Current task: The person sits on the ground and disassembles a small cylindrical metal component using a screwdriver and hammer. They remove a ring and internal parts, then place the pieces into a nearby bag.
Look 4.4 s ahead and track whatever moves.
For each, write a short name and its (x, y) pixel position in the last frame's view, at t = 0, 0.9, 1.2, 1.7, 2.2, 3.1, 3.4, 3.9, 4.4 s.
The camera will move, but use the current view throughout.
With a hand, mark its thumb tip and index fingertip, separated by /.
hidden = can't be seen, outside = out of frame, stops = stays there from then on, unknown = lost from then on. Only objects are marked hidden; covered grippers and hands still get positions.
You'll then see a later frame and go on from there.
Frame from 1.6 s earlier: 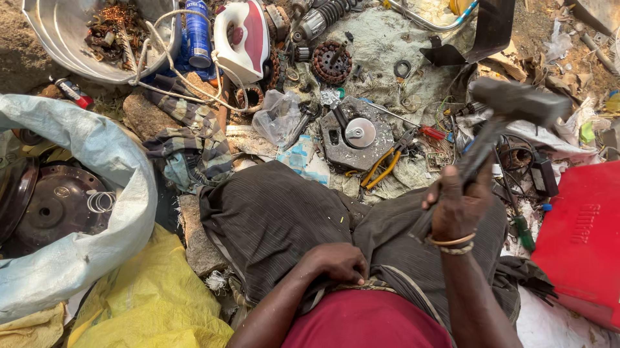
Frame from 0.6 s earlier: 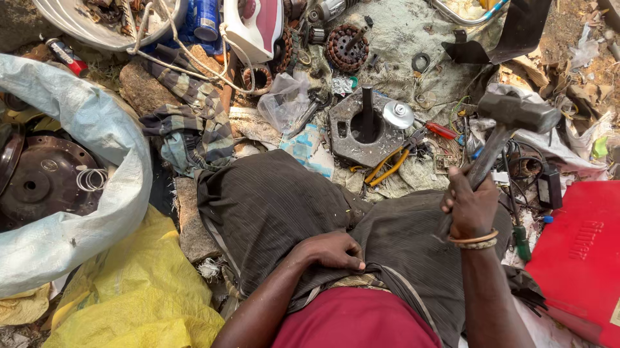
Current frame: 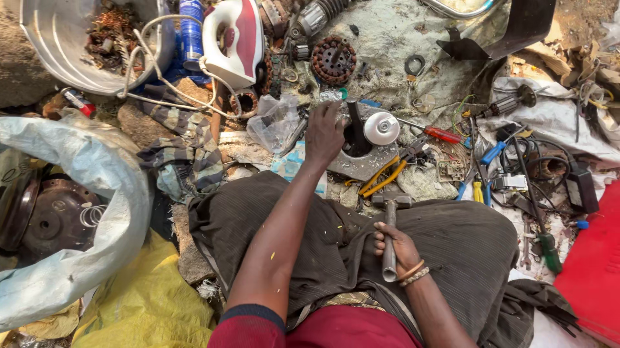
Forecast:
round silver metal housing: (382, 129) (382, 129) (382, 129) (382, 129) (382, 126) (371, 136) (363, 136) (353, 138) (353, 138)
short dark metal bar: (355, 121) (355, 121) (355, 121) (355, 121) (355, 121) hidden hidden (342, 137) (338, 134)
left hand: (342, 124)/(340, 106) (277, 111)/(276, 117) (279, 112)/(277, 113) (147, 155)/(151, 144) (383, 151)/(383, 111) (377, 150)/(377, 115) (372, 160)/(366, 119) (343, 135)/(340, 116) (328, 123)/(315, 113)

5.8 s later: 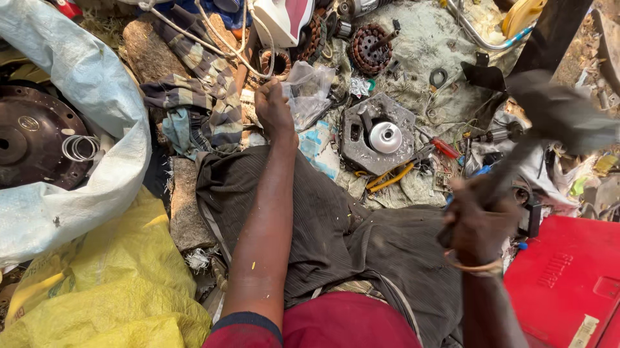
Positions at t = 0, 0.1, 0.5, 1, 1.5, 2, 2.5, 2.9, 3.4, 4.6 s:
metal-handled hammer: (513, 162) (573, 199) (398, 171) (396, 238) (376, 234) (383, 237) (385, 231) stops
round silver metal housing: (386, 136) (386, 136) (386, 136) (386, 136) (386, 136) (386, 136) (390, 127) (400, 122) (332, 133) (293, 107)
thin metal ring: hidden hidden hidden (410, 142) (387, 138) (70, 109) (46, 80) stops
left hand: (273, 82)/(277, 88) (275, 83)/(278, 87) (265, 81)/(270, 88) (355, 122)/(350, 119) (381, 156)/(384, 149) (168, 159)/(148, 153) (280, 164)/(282, 160) (350, 145)/(341, 143) (321, 117)/(325, 119) (287, 99)/(287, 85)
right hand: (450, 184)/(455, 192) (511, 182)/(515, 191) (382, 192)/(389, 197) (379, 242)/(381, 243) (369, 244)/(367, 245) (392, 213)/(399, 206) (378, 138)/(396, 110) (398, 128)/(410, 110) (385, 135)/(390, 130) outside

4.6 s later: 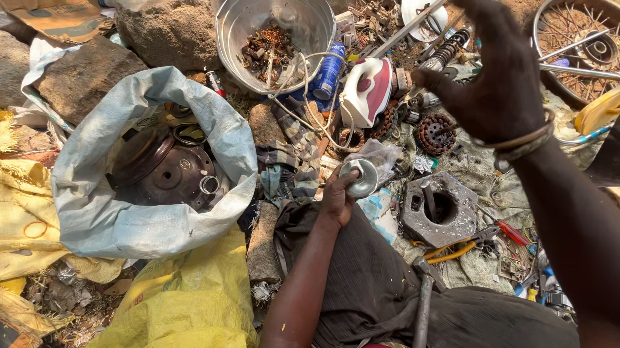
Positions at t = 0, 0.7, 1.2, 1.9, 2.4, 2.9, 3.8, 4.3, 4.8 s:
round silver metal housing: (357, 178) (449, 216) (498, 266) (478, 255) (454, 231) (448, 237) (463, 219) (449, 208) (444, 205)
black rubber ring: hidden hidden (462, 257) (446, 255) (435, 236) (431, 243) (406, 219) (410, 219) (413, 221)
left hand: (354, 171)/(354, 161) (416, 208)/(418, 197) (445, 262)/(450, 233) (441, 248)/(444, 239) (432, 234)/(431, 237) (429, 240)/(428, 243) (406, 207)/(402, 209) (411, 210)/(408, 215) (413, 213)/(410, 217)
right hand: (420, 97)/(450, 39) (442, 298)/(439, 284) (485, 274)/(473, 257) (481, 268)/(454, 251) (440, 254)/(442, 219) (430, 265)/(440, 224) (440, 235)/(470, 208) (429, 223)/(453, 199) (430, 210)/(443, 207)

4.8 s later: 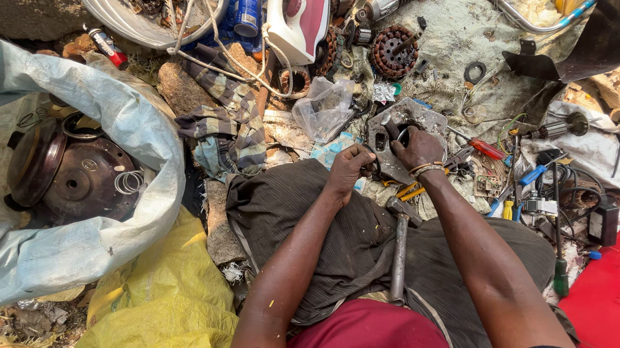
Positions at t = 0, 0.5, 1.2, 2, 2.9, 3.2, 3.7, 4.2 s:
metal-handled hammer: (400, 246) (400, 246) (400, 246) (400, 246) (488, 241) (479, 218) (467, 188) (405, 242)
round silver metal housing: (404, 137) (412, 143) (410, 143) (409, 144) (412, 154) stops
black rubber ring: (372, 162) (371, 162) (373, 162) (374, 160) (357, 149) (353, 145) (341, 139) (327, 126)
left hand: (371, 153)/(368, 159) (372, 156)/(369, 162) (375, 157)/(371, 162) (375, 156)/(372, 162) (346, 147)/(349, 152) (341, 141)/(344, 149) (328, 134)/(332, 139) (361, 148)/(344, 139)
right hand: (393, 142)/(407, 134) (426, 151)/(426, 146) (395, 164)/(422, 128) (401, 164)/(428, 147) (473, 242)/(489, 217) (471, 232)/(495, 219) (444, 198)/(451, 200) (396, 244)/(397, 247)

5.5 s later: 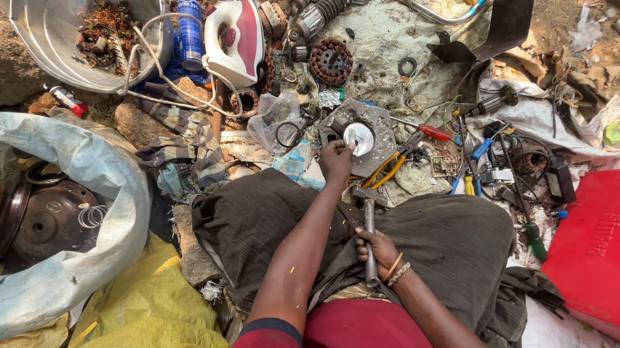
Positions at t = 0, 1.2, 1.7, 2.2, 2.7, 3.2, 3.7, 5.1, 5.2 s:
metal-handled hammer: hidden (367, 228) (486, 163) (340, 145) (359, 233) (361, 241) (348, 232) stops
round silver metal housing: (357, 138) (357, 139) (357, 139) (357, 139) (357, 139) (345, 133) (299, 135) (305, 132) (305, 132)
left hand: (354, 144)/(349, 144) (345, 140)/(335, 140) (261, 135)/(265, 137) (247, 134)/(252, 135) (326, 136)/(322, 137) (337, 137)/(338, 139) (284, 127)/(292, 130) (289, 124)/(299, 127) (289, 124)/(299, 128)

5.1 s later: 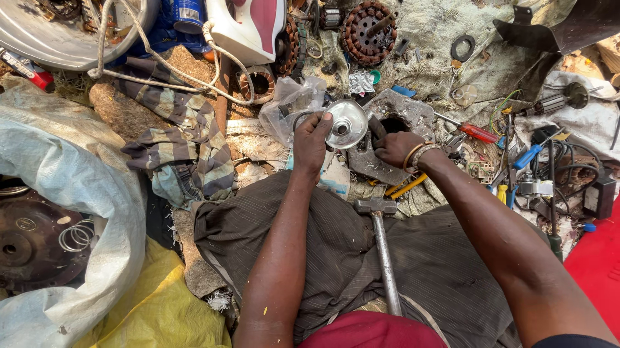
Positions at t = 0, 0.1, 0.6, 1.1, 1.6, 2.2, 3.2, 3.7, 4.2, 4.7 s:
round silver metal housing: (344, 124) (344, 123) (345, 124) (344, 125) (345, 121) (348, 119) (286, 145) (289, 135) (323, 175) (380, 206)
curved metal fragments: hidden hidden (437, 160) hidden hidden (432, 150) (361, 172) hidden hidden hidden
left hand: (328, 115)/(337, 117) (327, 115)/(337, 118) (330, 114)/(339, 118) (327, 114)/(337, 118) (327, 112)/(338, 116) (330, 110)/(341, 114) (257, 151)/(272, 144) (268, 144)/(279, 134) (306, 187)/(313, 167) (282, 255)/(290, 244)
right hand: (379, 151)/(383, 155) (377, 150)/(388, 160) (444, 145)/(442, 148) (401, 150)/(399, 144) (396, 148)/(407, 154) (447, 166)/(448, 155) (375, 139)/(347, 145) (298, 58)/(286, 51) (405, 207)/(388, 191) (387, 200)/(383, 185)

